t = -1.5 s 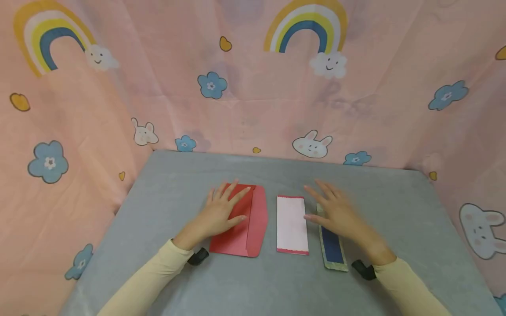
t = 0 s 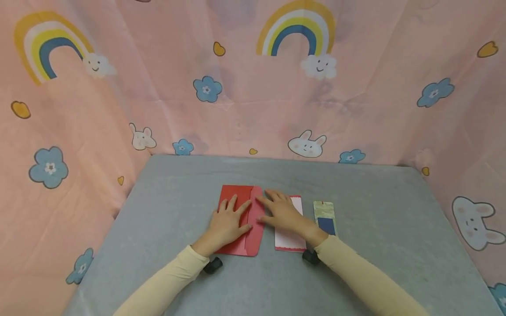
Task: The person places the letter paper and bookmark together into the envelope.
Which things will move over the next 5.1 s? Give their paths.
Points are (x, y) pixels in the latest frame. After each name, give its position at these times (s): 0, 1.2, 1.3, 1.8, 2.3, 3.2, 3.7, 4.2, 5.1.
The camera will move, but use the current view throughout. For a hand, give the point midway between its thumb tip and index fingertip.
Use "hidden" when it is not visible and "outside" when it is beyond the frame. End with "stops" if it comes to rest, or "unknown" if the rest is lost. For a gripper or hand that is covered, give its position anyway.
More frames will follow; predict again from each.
right hand: (265, 207) (260, 203) (260, 203) (260, 203) (260, 204) (261, 205) (262, 204) (277, 199) (303, 208)

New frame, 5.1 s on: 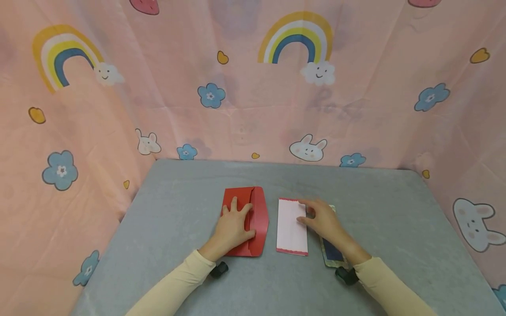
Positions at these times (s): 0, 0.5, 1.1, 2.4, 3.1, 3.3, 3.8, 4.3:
white letter paper with red edges: (292, 226) (292, 226) (292, 227) (292, 227) (289, 221) (287, 219) (276, 215) (270, 214)
right hand: (305, 210) (304, 214) (304, 214) (305, 214) (303, 207) (301, 204) (292, 200) (284, 201)

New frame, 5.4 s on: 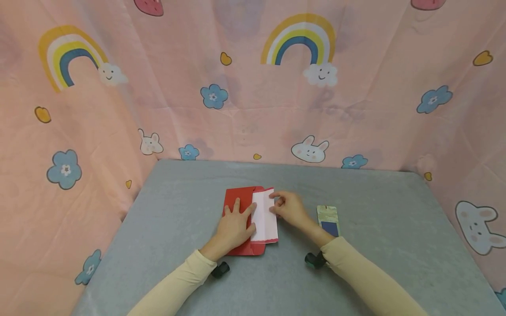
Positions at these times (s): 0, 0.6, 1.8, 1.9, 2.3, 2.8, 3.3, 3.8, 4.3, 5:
right hand: (277, 203) (271, 203) (267, 205) (267, 205) (267, 205) (271, 202) (270, 204) (267, 206) stops

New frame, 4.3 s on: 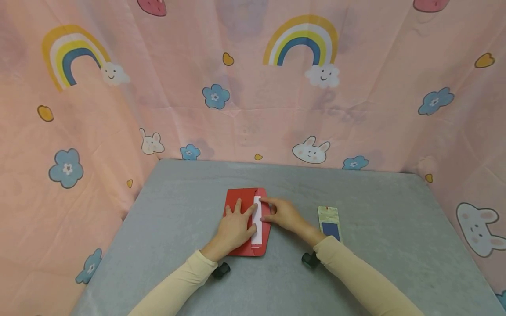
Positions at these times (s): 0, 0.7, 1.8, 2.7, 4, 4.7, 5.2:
right hand: (267, 208) (265, 207) (263, 205) (262, 206) (284, 201) (324, 209) (331, 217)

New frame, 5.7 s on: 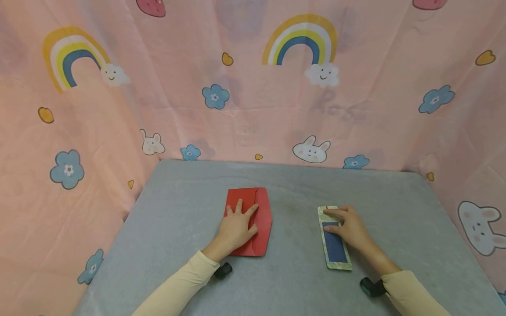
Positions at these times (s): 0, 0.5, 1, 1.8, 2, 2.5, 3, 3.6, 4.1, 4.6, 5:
green and blue bookmark: (334, 238) (333, 237) (332, 236) (333, 236) (334, 237) (331, 232) (323, 229) (312, 222) (302, 219) (293, 218) (286, 218)
right hand: (331, 218) (330, 218) (329, 217) (329, 218) (329, 218) (329, 213) (326, 212) (318, 208) (308, 206) (298, 204) (290, 204)

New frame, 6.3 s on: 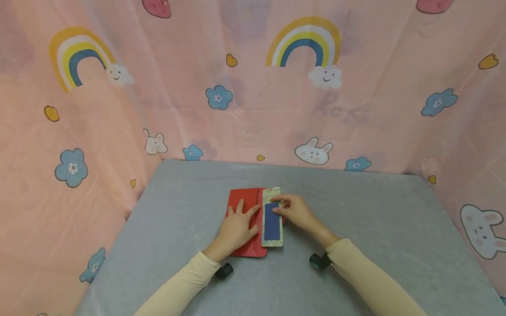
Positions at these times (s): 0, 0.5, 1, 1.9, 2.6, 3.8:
green and blue bookmark: (272, 217) (269, 217) (267, 218) (263, 220) stops
right hand: (278, 205) (275, 206) (272, 207) (268, 207) (266, 207) (273, 199)

